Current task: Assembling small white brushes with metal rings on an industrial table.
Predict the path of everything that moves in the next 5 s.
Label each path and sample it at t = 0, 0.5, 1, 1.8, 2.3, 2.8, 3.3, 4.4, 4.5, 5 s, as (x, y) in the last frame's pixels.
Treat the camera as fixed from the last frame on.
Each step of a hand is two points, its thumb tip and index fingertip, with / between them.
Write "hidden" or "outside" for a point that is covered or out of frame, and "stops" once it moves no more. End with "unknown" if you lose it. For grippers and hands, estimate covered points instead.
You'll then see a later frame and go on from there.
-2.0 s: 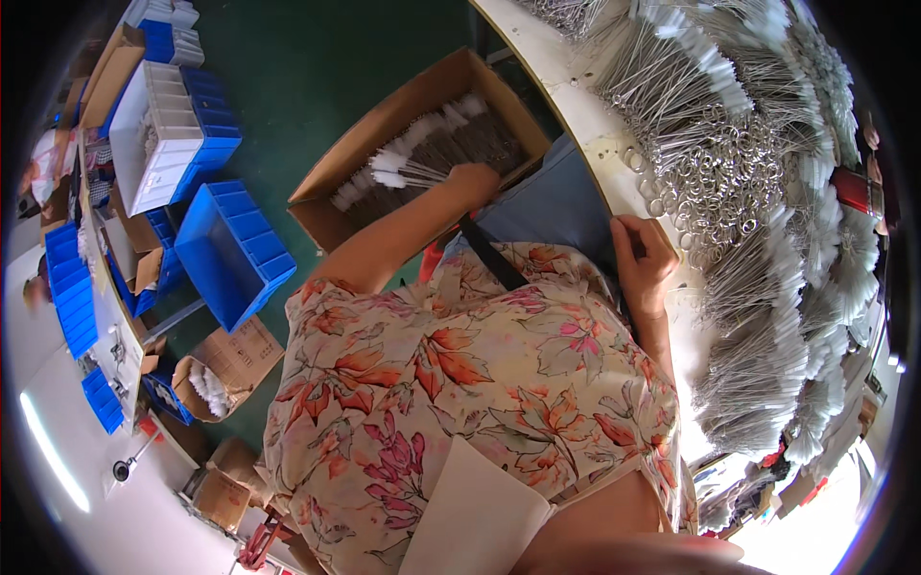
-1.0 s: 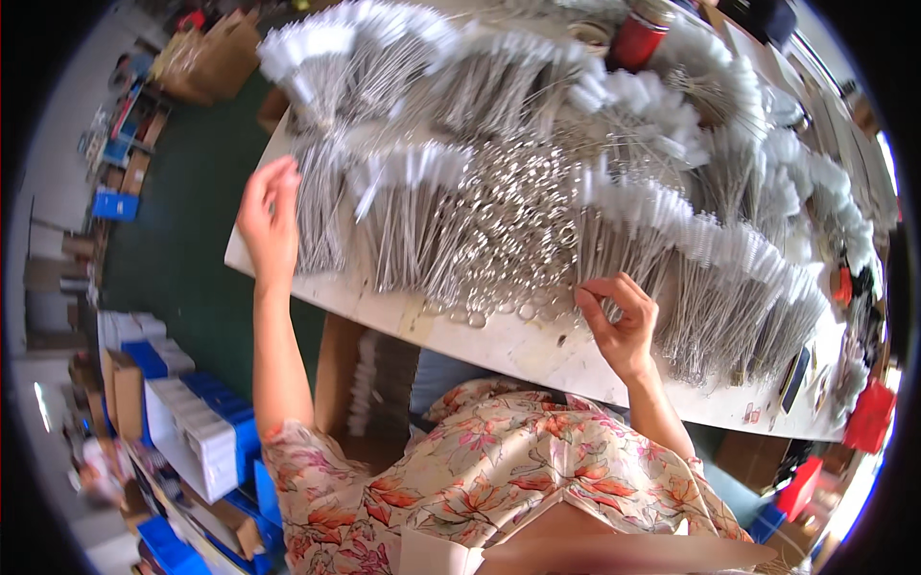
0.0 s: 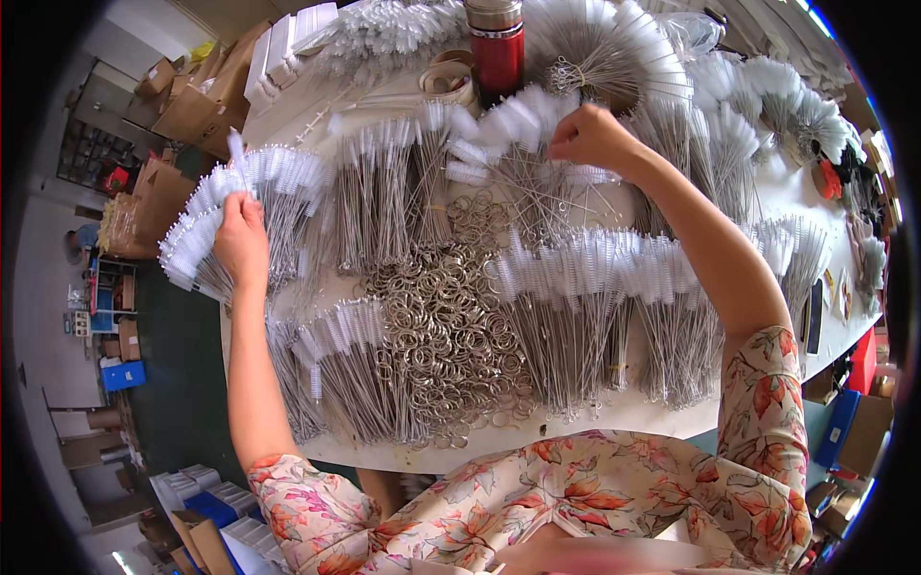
bunch of large white wire brushes: (240, 172) (406, 154) (408, 150) (293, 267) (318, 321) (400, 340) (556, 476) (602, 477) (612, 482) (626, 442)
left hand: (248, 198)/(249, 199) (403, 187)/(395, 197) (415, 189)/(401, 194) (301, 310)/(319, 303) (332, 360)/(353, 356) (472, 394)/(480, 364) (592, 434)/(593, 433) (576, 470)/(585, 457) (576, 477)/(584, 467) (504, 415)/(495, 414)
right hand: (551, 155)/(559, 149) (756, 80)/(746, 84) (718, 139)/(726, 137) (664, 139)/(671, 134) (687, 128)/(688, 122) (703, 134)/(671, 128) (627, 387)/(599, 377) (578, 467)/(569, 471) (582, 473)/(576, 478) (566, 446)/(567, 440)

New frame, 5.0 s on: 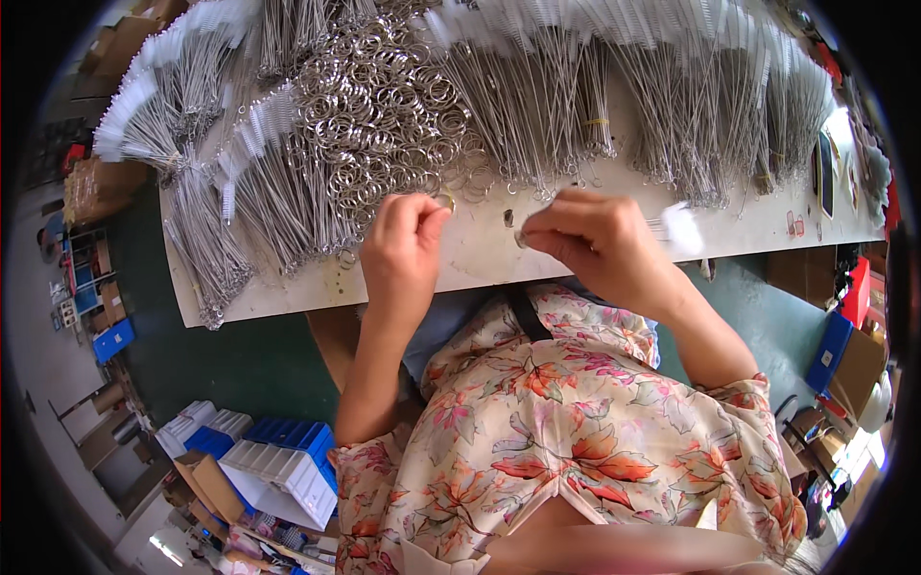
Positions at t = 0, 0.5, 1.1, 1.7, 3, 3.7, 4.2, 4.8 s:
bunch of large white wire brushes: (626, 233) (613, 243) (592, 262) (586, 259) (455, 249) (456, 250) (600, 227) (593, 228)
metal ring: (445, 204) (449, 212) (484, 259) (469, 260) (442, 239) (434, 242) (500, 244) (485, 254)
left hand: (444, 210)/(430, 209) (440, 226)/(433, 217) (463, 240)/(468, 225) (466, 273)/(463, 235) (436, 261)/(430, 215) (423, 252)/(431, 214) (182, 269)/(185, 274) (221, 182)/(223, 189)
right hand: (536, 241)/(537, 235) (530, 237)/(528, 230) (506, 297)/(496, 285) (496, 300)/(489, 287) (465, 252)/(459, 245) (470, 268)/(469, 262) (529, 256)/(509, 243) (511, 237)/(501, 224)

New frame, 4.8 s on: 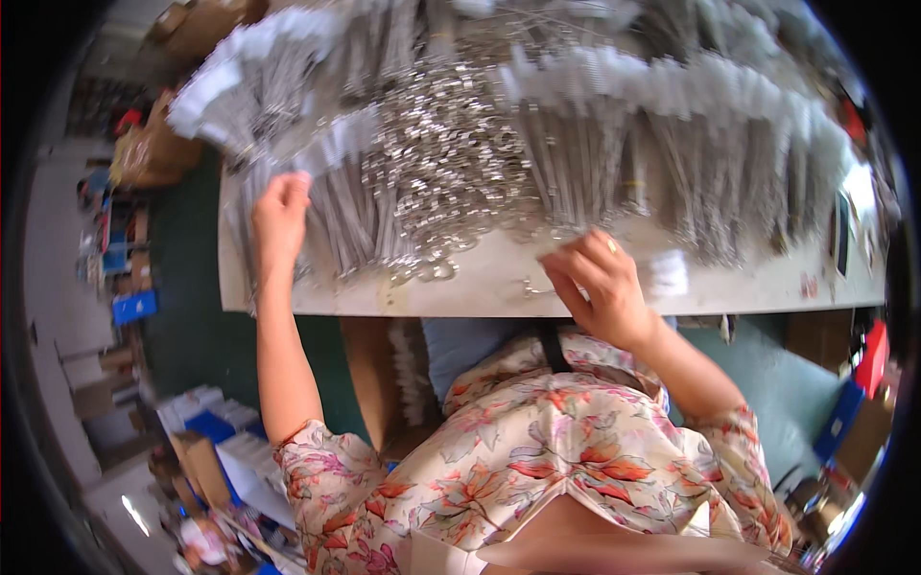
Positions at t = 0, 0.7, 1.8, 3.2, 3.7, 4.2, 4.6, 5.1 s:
bunch of large white wire brushes: (626, 279) (630, 278) (630, 278) (630, 278) (630, 278) (630, 278) (616, 275) (594, 308)
metal ring: (532, 286) (526, 289) (526, 289) (526, 289) (526, 289) (524, 281) (523, 275) (514, 296)
bunch of thin white wire brushes: hidden (303, 170) (358, 188) (464, 285) (606, 278) (645, 355) (749, 331) (580, 333)
left hand: (302, 177)/(301, 184) (294, 179)/(299, 156) (362, 214)/(377, 202) (531, 207)/(514, 186) (564, 314)/(463, 88) (605, 366)/(600, 338) (522, 284)/(511, 280) (499, 304)/(512, 295)
right hand: (557, 274)/(551, 261) (689, 76)/(673, 74) (854, 156)/(844, 150) (622, 186)/(606, 177) (585, 272)/(571, 269) (608, 344)/(604, 361) (698, 310)/(694, 301) (550, 336)/(545, 325)

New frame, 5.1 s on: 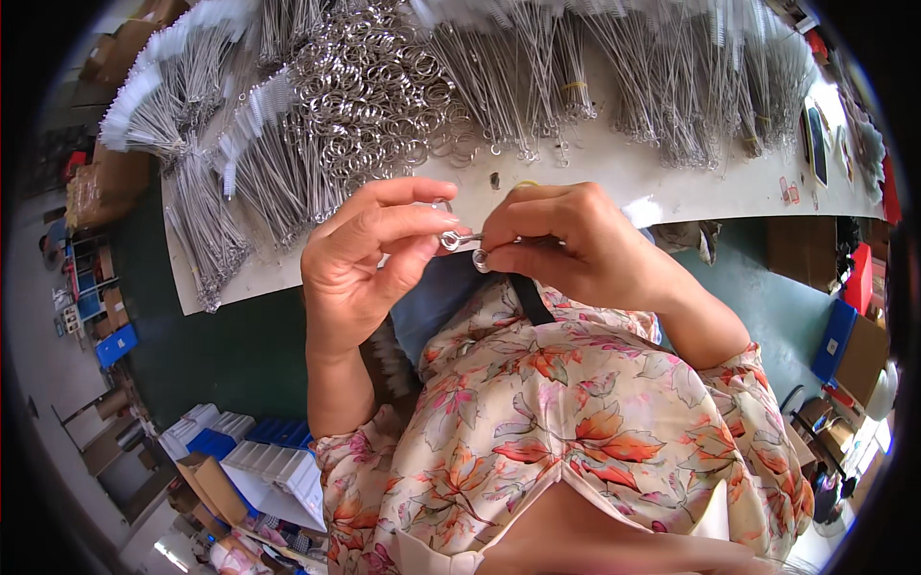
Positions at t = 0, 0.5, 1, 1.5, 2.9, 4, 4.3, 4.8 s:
bunch of large white wire brushes: (554, 226) (503, 240) (503, 228) (457, 221) (407, 360) (423, 367) hidden hidden
metal ring: (446, 218) (454, 184) (457, 177) (433, 149) hidden hidden hidden hidden
bunch of thin white wire brushes: (540, 253) (488, 200) hidden hidden hidden hidden hidden hidden
left hand: (431, 233)/(443, 217) (435, 205)/(427, 160) (449, 174)/(454, 142) (410, 147)/(413, 138) (427, 324)/(427, 320) (423, 349)/(406, 359) (426, 359)/(414, 363) (449, 371)/(442, 371)
right hand: (503, 262)/(495, 251) (477, 185)/(465, 193) (491, 183)/(486, 179) (462, 165)/(457, 165) (397, 248)/(397, 245) (416, 217)/(430, 218) (417, 209)/(438, 212) (450, 185)/(457, 191)

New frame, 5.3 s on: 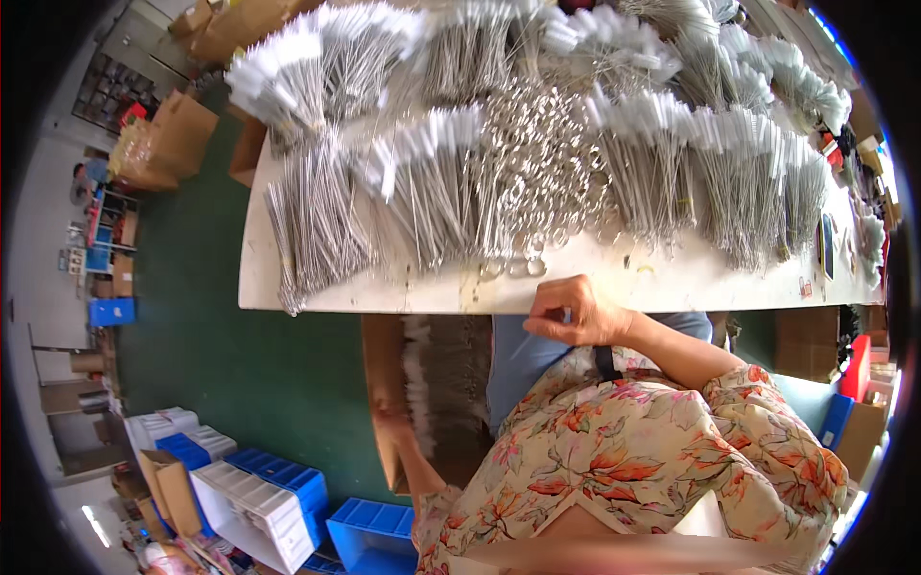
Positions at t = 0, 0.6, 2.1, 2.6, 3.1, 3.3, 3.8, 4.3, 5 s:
bunch of large white wire brushes: hidden hidden outside (381, 80) (363, 134) (397, 145) (523, 78) (633, 273) (676, 323)
left hand: (397, 413)/(392, 409) (406, 55)/(406, 48) outside (381, 101)/(397, 111) (367, 160)/(383, 162) (395, 174)/(415, 179) (560, 131)/(566, 118) (659, 201)/(662, 190) (639, 313)/(648, 301)
right hand: (534, 327)/(544, 323) (700, 202)/(704, 200) outside (768, 121)/(775, 133) (761, 49)/(749, 41) (711, 55)/(710, 56) (705, 13)/(689, 27) (671, 163)/(649, 158) (654, 315)/(649, 322)

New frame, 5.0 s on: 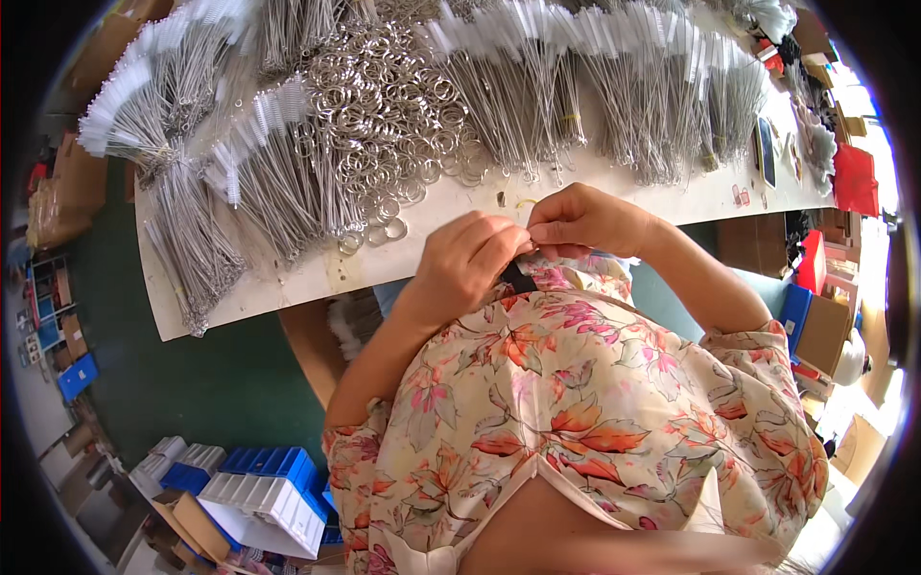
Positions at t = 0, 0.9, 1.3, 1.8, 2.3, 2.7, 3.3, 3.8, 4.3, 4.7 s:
bunch of large white wire brushes: (568, 247) (497, 170) (559, 173) (582, 156) (575, 157) (575, 158) (468, 188) (458, 198) (571, 218) (550, 201)
metal ring: hidden (447, 136) (457, 166) (451, 193) (453, 198) (451, 203) (457, 169) (438, 178) (466, 224) (457, 227)
left hand: (519, 246)/(525, 233) (416, 142)/(449, 142) (444, 156)/(450, 143) (441, 209)/(449, 162) (446, 214)/(454, 167) (438, 212)/(452, 175) (446, 195)/(442, 146) (423, 189)/(430, 144) (232, 210)/(231, 196) (175, 257)/(173, 263)
right hand: (541, 242)/(538, 250) (475, 158)/(463, 157) (479, 216)/(470, 197) (493, 233)/(476, 213) (485, 229)/(478, 217) (488, 228)/(482, 223) (479, 173)/(466, 180) (468, 188)/(459, 192) (495, 226)/(486, 223) (491, 232)/(481, 223)

